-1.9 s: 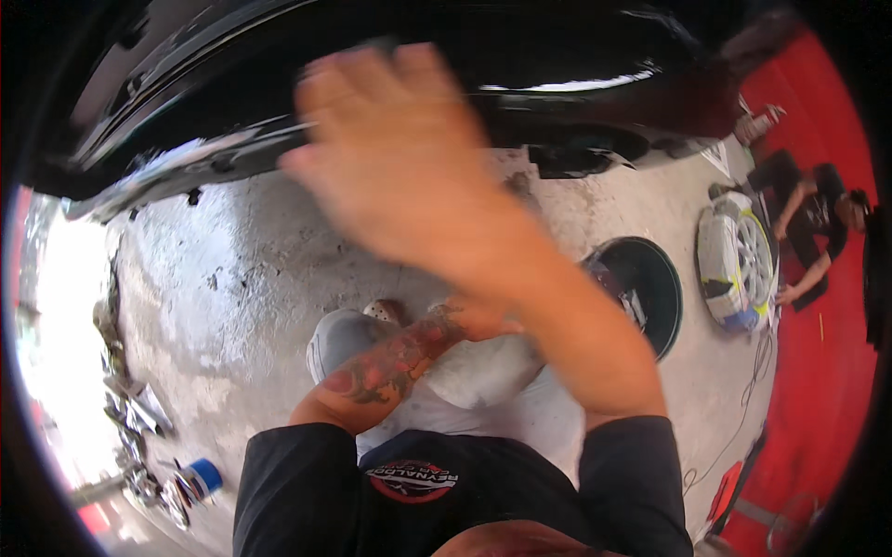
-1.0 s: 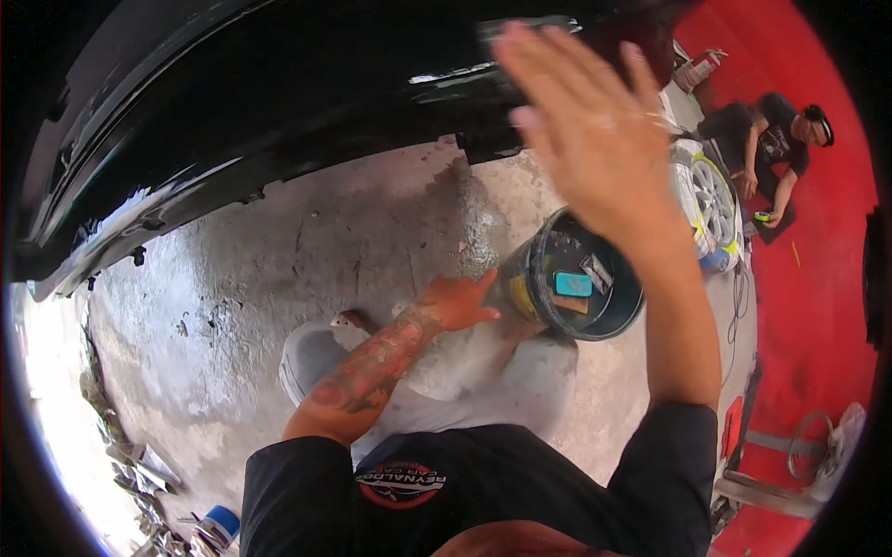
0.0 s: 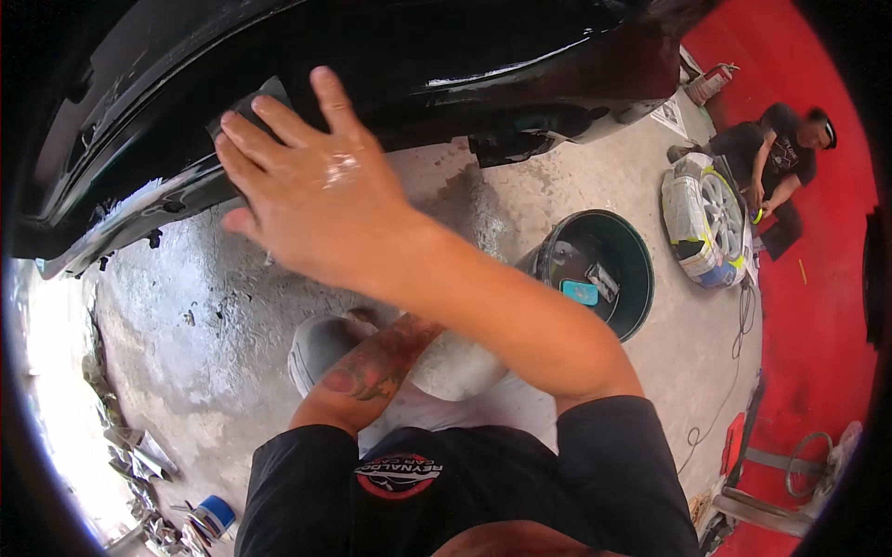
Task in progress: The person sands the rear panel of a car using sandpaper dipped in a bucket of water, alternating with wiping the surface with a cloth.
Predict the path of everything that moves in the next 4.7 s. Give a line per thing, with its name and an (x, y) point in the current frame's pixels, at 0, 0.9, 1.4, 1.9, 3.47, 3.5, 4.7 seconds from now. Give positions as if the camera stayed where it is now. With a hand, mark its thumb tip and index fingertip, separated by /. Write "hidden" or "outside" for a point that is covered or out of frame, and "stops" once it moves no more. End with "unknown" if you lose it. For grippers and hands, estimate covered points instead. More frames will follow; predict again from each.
small gray sandpaper piece: (251, 114) (419, 41) (560, 208) (600, 276) stops
right hand: (242, 214)/(237, 124) (393, 99)/(401, 33) (610, 256)/(614, 238) (574, 293)/(577, 289) (570, 299)/(571, 293) (570, 299)/(570, 294) (613, 303)/(615, 293)

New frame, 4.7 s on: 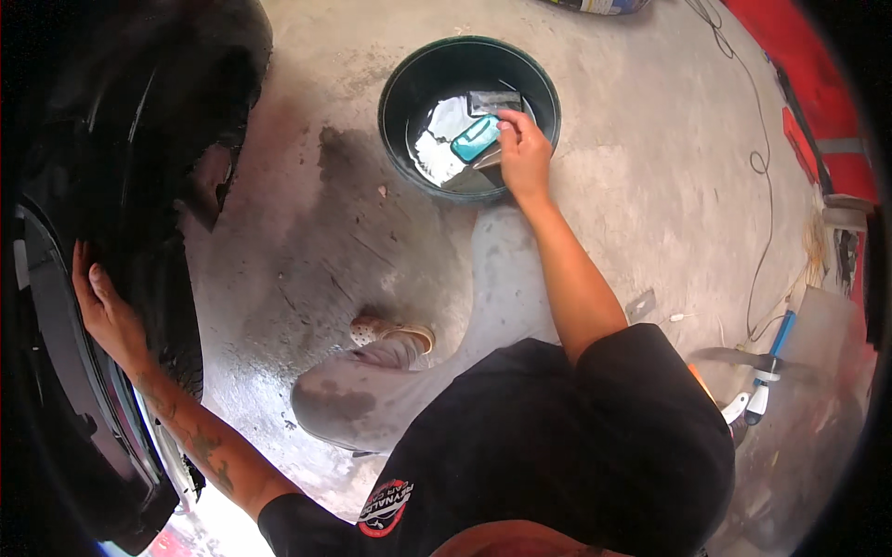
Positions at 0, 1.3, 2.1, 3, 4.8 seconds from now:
dark green bucket: (468, 120) (473, 116) (473, 120) (414, 66) outside
yellow-green cloth: hidden hidden (443, 111) (397, 97) outside
left hand: (91, 260)/(77, 234) (453, 170)/(451, 163) (434, 100)/(421, 104) (407, 105)/(389, 107) unknown
right hand: (504, 123)/(497, 112) (457, 183)/(474, 186) (547, 126)/(584, 130) (427, 19)/(425, 17) outside

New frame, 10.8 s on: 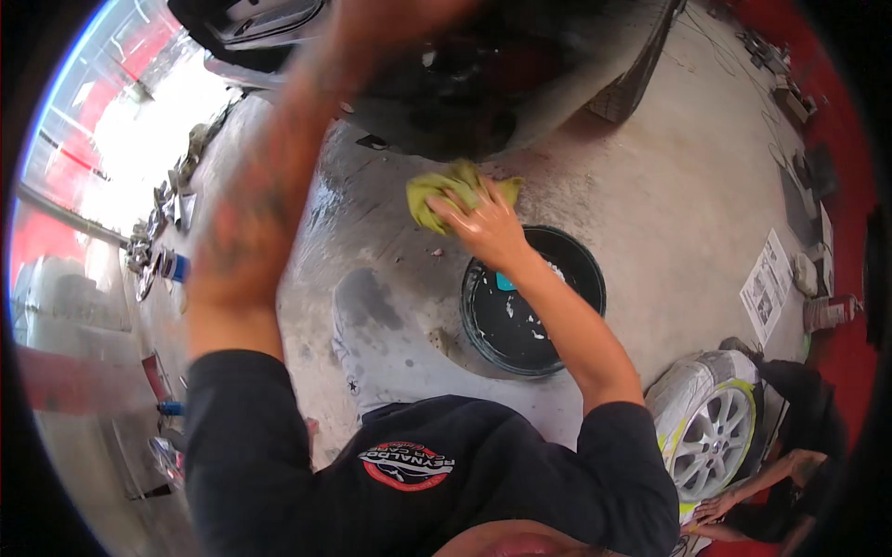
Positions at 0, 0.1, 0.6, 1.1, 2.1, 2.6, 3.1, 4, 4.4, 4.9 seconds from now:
yellow-green cloth: (449, 195) (492, 249) (508, 327) (515, 317) (521, 283) (515, 288) (502, 312) (513, 350) (516, 361) (509, 349)
small gray sandpaper piece: hidden hidden (550, 278) (541, 271) (522, 256) (522, 256) (522, 256) (522, 256) hidden hidden
gray sandpaper sheet with yellow printed back: hidden hidden hidden hidden hidden hidden (553, 230) (575, 297) (570, 314) (550, 313)
left hand: outside (514, 176)/(517, 154) (490, 323)/(513, 298) (503, 324)/(516, 303) (512, 290)/(511, 277) (499, 294)/(504, 283) (495, 314)/(497, 299) (501, 353)/(515, 334) (506, 363)/(527, 340) (499, 341)/(522, 316)
right hand: (460, 213)/(433, 192) (498, 251)/(488, 220) (546, 293)/(547, 288) (534, 307)/(531, 296) (528, 295)/(525, 287) (533, 267)/(531, 257) (569, 236)/(569, 233) (588, 303)/(587, 298) (558, 335)/(576, 339) (574, 295)/(574, 305)

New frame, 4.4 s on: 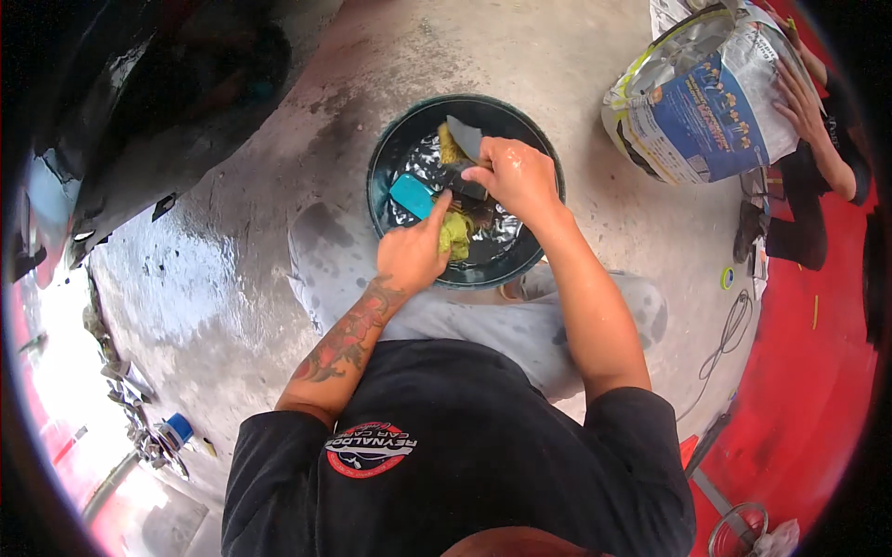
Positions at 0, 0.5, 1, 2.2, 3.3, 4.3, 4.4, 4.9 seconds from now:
yellow-green cloth: (454, 235) (437, 229) (420, 221) (387, 214) (437, 125) hidden hidden hidden
gray sandpaper sheet with yellow printed back: (463, 142) (443, 160) (424, 167) (428, 149) hidden (416, 152) (415, 151) outside
left hand: (446, 246)/(446, 205) (422, 230)/(421, 187) (414, 225)/(396, 165) (420, 233)/(416, 211) (454, 95)/(439, 86) unknown
right hand: (468, 173)/(492, 162) (451, 122)/(461, 132) (429, 134)/(422, 144) (461, 174)/(461, 170) (419, 131)/(417, 140) (417, 117)/(413, 111) (418, 117)/(414, 110) outside

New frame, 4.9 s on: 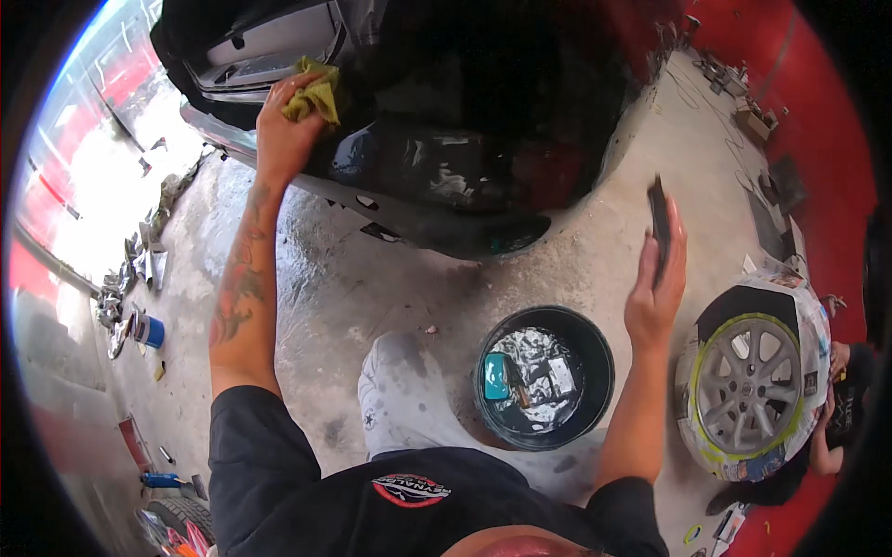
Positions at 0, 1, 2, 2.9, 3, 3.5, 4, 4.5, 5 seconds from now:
yellow-green cloth: (314, 92) (327, 108) (319, 109) (319, 107) (318, 107) (312, 112) (305, 114) (299, 114) (297, 114)
gray sandpaper sheet with yellow printed back: (658, 230) (507, 104) (519, 37) (622, 36) (614, 35) outside outside (542, 43) (584, 188)
right hand: (637, 243)/(652, 205) (488, 184)/(440, 97) (489, 119)/(483, 36) (533, 52)/outside (529, 61)/(599, 2) (420, 65)/outside (424, 80)/outside (480, 126)/(534, 40) (533, 216)/(570, 152)

